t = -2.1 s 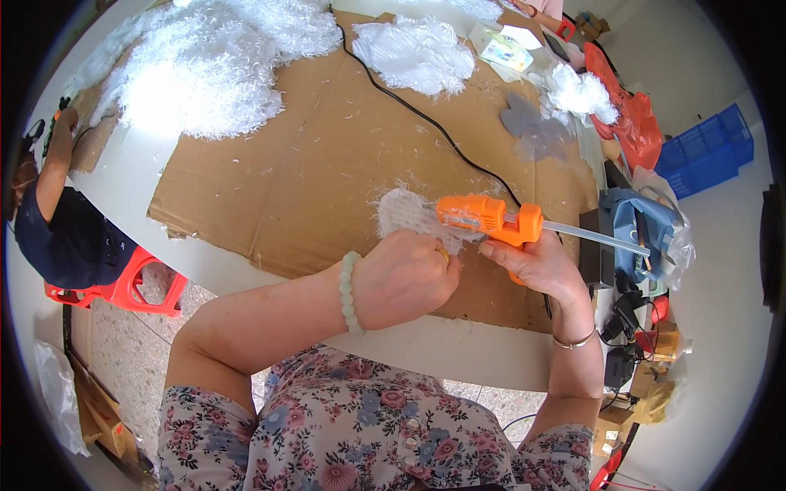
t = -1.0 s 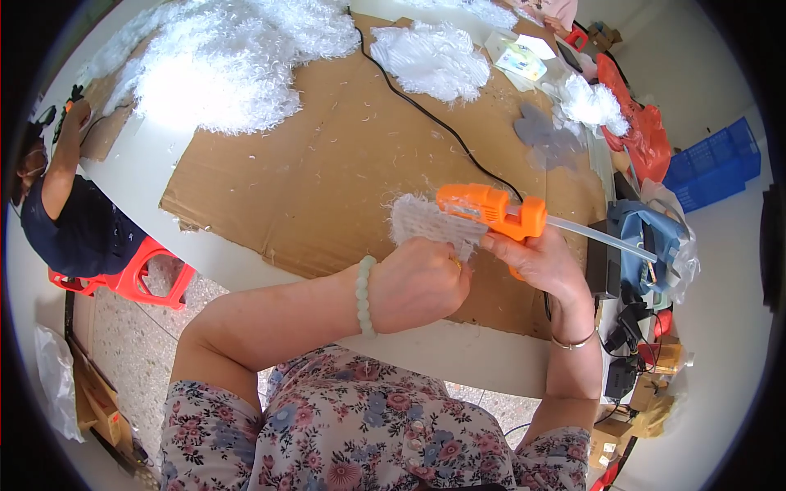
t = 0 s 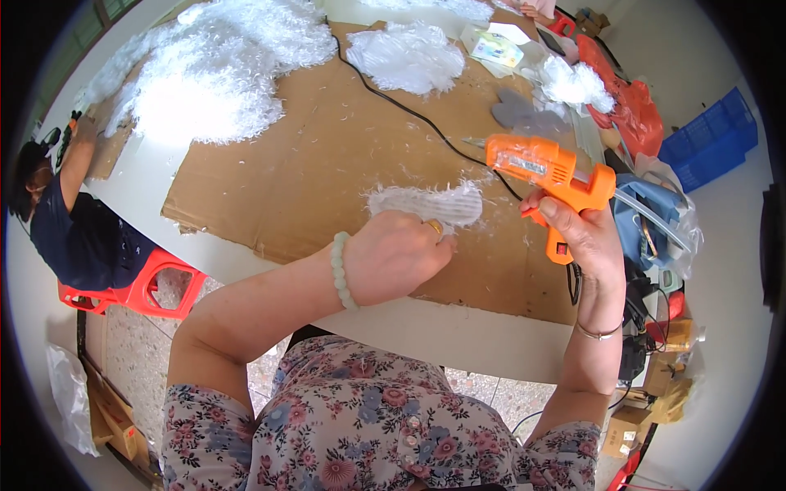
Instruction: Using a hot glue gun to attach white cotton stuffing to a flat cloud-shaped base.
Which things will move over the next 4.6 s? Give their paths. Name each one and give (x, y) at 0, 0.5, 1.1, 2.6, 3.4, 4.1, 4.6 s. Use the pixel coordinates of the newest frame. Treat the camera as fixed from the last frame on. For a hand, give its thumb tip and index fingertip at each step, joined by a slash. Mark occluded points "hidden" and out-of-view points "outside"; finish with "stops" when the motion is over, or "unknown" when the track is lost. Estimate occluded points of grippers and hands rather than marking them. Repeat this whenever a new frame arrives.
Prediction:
orange hot glue gun: (553, 174) (657, 244) (490, 239) (459, 214) (465, 231) (469, 223) (517, 238)
left hand: (426, 259)/(441, 244) (410, 239)/(426, 239) (376, 168)/(393, 159) (391, 289)/(400, 262) (390, 285)/(399, 263) (387, 286)/(397, 264) (364, 244)/(384, 228)
right hand: (543, 206)/(538, 176) (656, 271)/(633, 255) (476, 274)/(482, 253) (450, 246)/(459, 231) (461, 261)/(466, 243) (463, 255)/(470, 237) (508, 272)/(513, 252)

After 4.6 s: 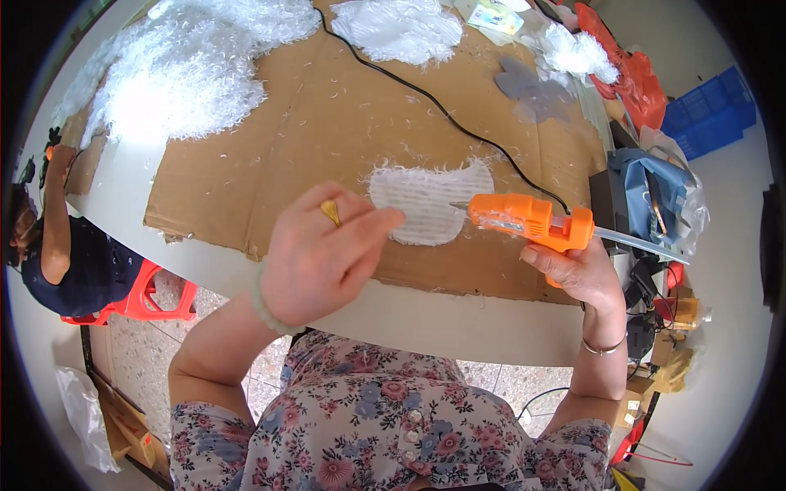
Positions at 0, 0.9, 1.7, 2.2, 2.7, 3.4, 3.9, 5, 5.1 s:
orange hot glue gun: (533, 220) (527, 224) (512, 237) (528, 237) (509, 239) (490, 227) (481, 218) stops
left hand: (368, 238)/(392, 220) (406, 187)/(422, 185) (399, 177)/(424, 181) (409, 177)/(418, 180) (405, 173)/(416, 178) (401, 174)/(417, 178) (399, 161)/(423, 165) (383, 118)/(397, 113) (381, 117)/(395, 112)
right hand: (524, 257)/(528, 234) (521, 260)/(526, 238) (507, 274)/(513, 245) (522, 272)/(525, 241) (502, 273)/(518, 253) (490, 264)/(490, 236) (480, 254)/(484, 229) (482, 257)/(488, 229) (484, 259)/(489, 231)

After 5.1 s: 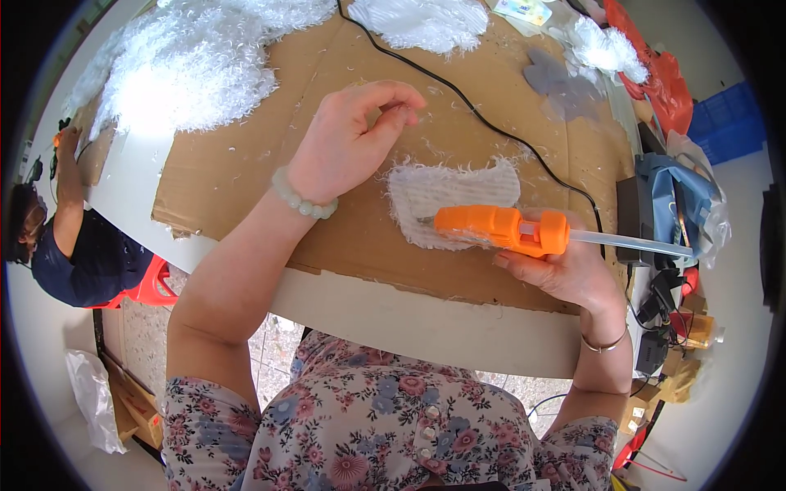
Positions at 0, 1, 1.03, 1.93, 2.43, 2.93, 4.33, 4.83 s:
orange hot glue gun: (504, 228) (544, 235) (550, 233) (555, 203) (530, 232) (538, 239) (534, 211) (544, 208)
white ribbed cloud-shaped fabric piece: (450, 201) (450, 201) (450, 201) (456, 206) (466, 205) (478, 211) (473, 194) (468, 190)
left hand: (400, 111)/(415, 106) (358, 82)/(367, 75) (354, 81)/(361, 74) (400, 190)/(409, 183) (385, 175)/(410, 160) (405, 211)/(417, 197) (425, 262)/(444, 240) (426, 254)/(440, 222)
right hand: (504, 267)/(511, 237) (535, 279)/(543, 248) (538, 277)/(545, 246) (546, 237)/(540, 209) (528, 273)/(526, 247) (538, 280)/(537, 249) (528, 247)/(527, 222) (543, 246)/(542, 218)

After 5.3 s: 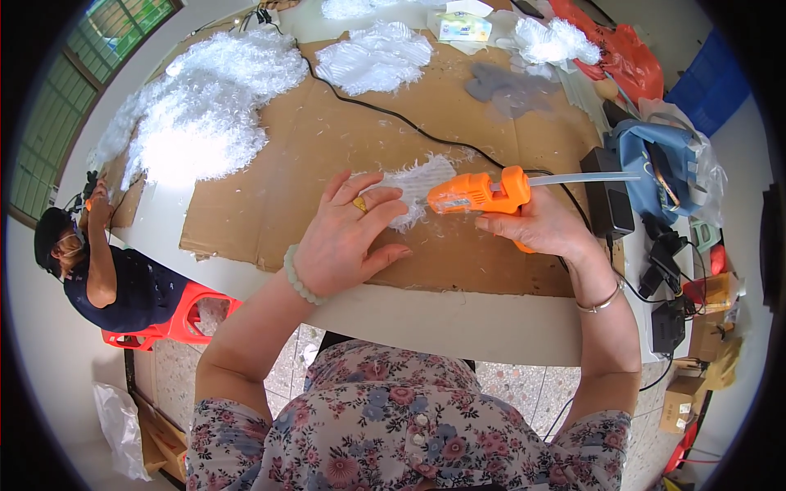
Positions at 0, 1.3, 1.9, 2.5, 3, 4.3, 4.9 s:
orange hot glue gun: (481, 194) (471, 192) (473, 191) (464, 189) (436, 201) (463, 196) (438, 173)
left hand: (401, 252)/(400, 215) (369, 193)/(376, 160) (354, 198)/(376, 161) (351, 202)/(377, 161) (341, 198)/(373, 160) (344, 150)/(350, 130) (344, 170)/(351, 159)
right hand: (481, 228)/(482, 206) (472, 224)/(470, 206) (468, 223)/(470, 205) (459, 222)/(462, 203) (435, 234)/(437, 209) (460, 231)/(459, 206) (435, 209)/(437, 188)

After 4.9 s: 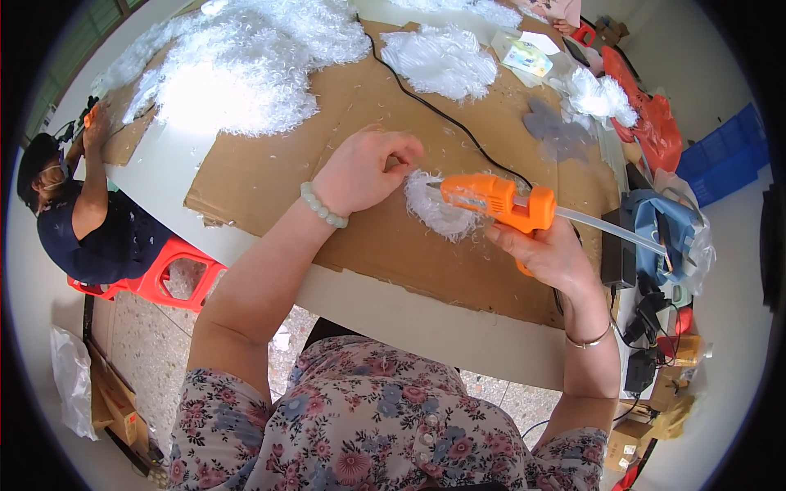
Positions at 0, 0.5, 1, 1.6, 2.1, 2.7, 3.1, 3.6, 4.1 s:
orange hot glue gun: (501, 200) (482, 194) (482, 194) (588, 223) (571, 230) (566, 229) (567, 229) (552, 205) (544, 201)
white ribbed cloud-shaped fabric piece: (447, 204) (444, 203) (444, 206) (458, 204) (458, 202) (454, 202) (460, 202) (467, 204) (471, 202)
left hand: (403, 168)/(415, 158) (397, 173)/(398, 174) (405, 179)/(408, 182) (418, 194)/(428, 188) (426, 204)/(433, 192) (441, 201)/(437, 182) (443, 209)/(441, 188) (451, 208)/(455, 193) (460, 235)/(471, 207)
right hand: (492, 233)/(494, 212) (480, 223)/(482, 203) (480, 223)/(479, 205) (576, 241)/(575, 228) (558, 248)/(562, 233) (553, 249)/(553, 234) (554, 248)/(555, 232) (541, 224)/(543, 208) (534, 221)/(534, 208)

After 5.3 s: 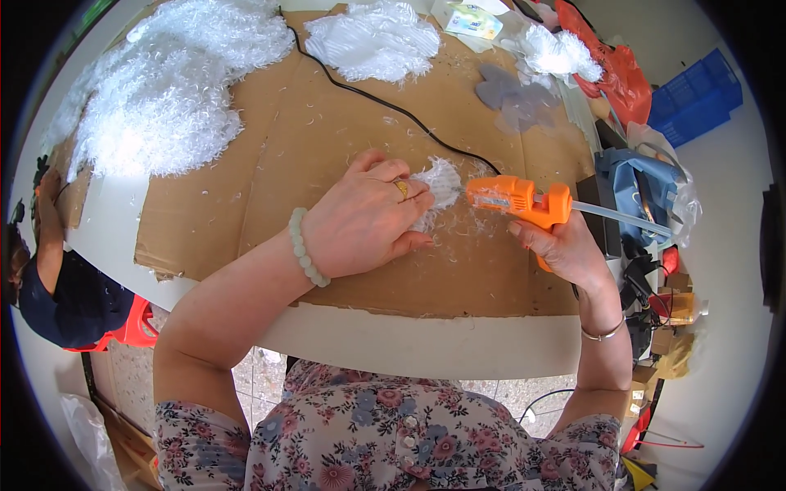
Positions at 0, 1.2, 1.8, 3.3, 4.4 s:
orange hot glue gun: (522, 200) (499, 213) (524, 207) (537, 192) (550, 190)
left hand: (421, 241)/(423, 201) (404, 196)/(423, 179) (402, 196)/(423, 179) (396, 177)/(411, 160) (424, 189)/(442, 142)
right hand: (515, 230)/(518, 214) (491, 244)/(493, 225) (511, 236)/(516, 216) (524, 211)/(520, 199) (539, 205)/(527, 194)

